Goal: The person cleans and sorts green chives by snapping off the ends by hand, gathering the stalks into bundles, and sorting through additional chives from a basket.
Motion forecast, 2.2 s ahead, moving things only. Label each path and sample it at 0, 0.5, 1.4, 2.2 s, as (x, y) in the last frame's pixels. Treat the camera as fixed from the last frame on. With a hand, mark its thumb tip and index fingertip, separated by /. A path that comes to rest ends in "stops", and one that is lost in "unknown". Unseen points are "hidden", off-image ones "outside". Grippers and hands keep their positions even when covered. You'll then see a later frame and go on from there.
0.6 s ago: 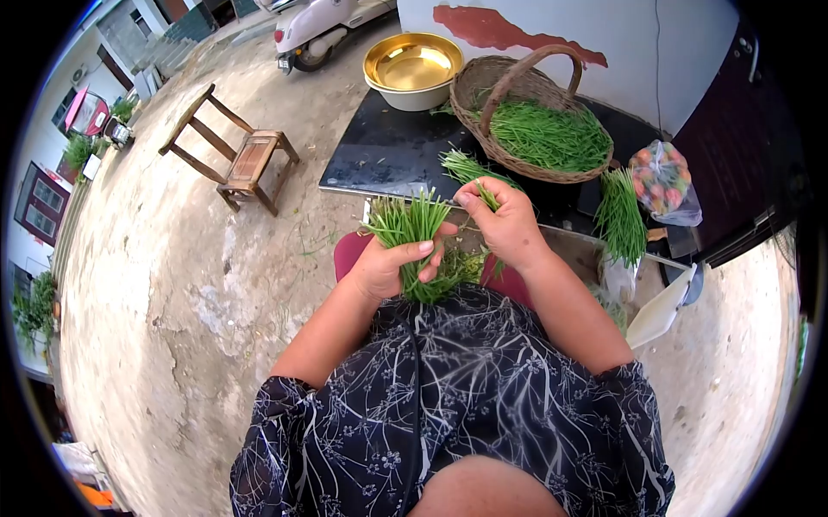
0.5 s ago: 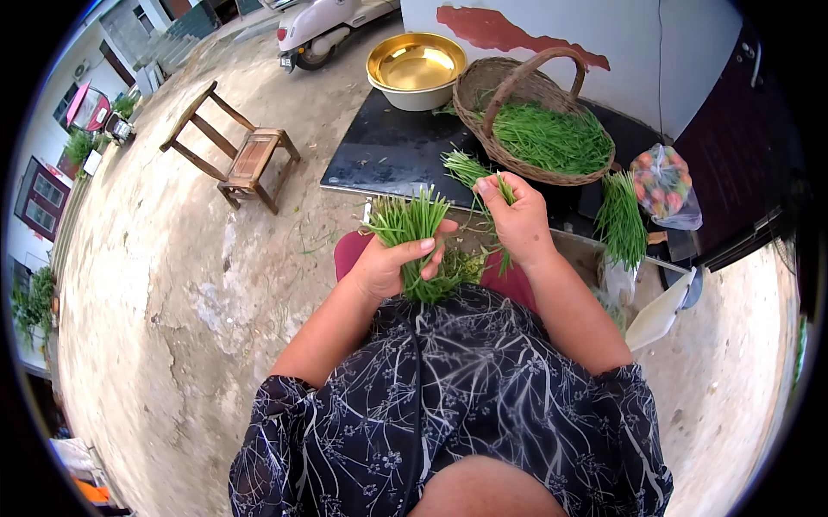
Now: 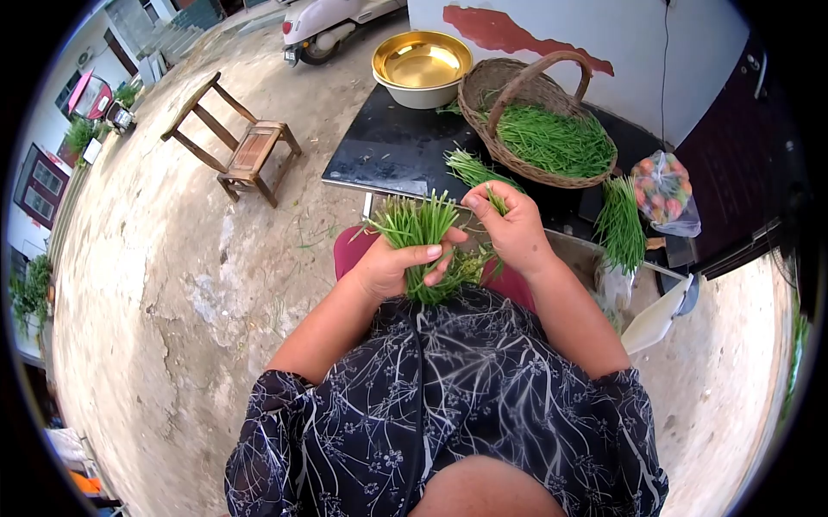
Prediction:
large bunch of green chives: (418, 237) (421, 233) (405, 226) (370, 213)
small bunch of green chives: (498, 206) (486, 214) (462, 216) (495, 202)
left hand: (438, 249)/(458, 233) (451, 241)/(457, 218) (439, 221)/(439, 214) (396, 200)/(398, 193)
right hand: (471, 198)/(470, 208) (447, 216)/(443, 212) (469, 193)/(455, 199) (505, 168)/(493, 178)

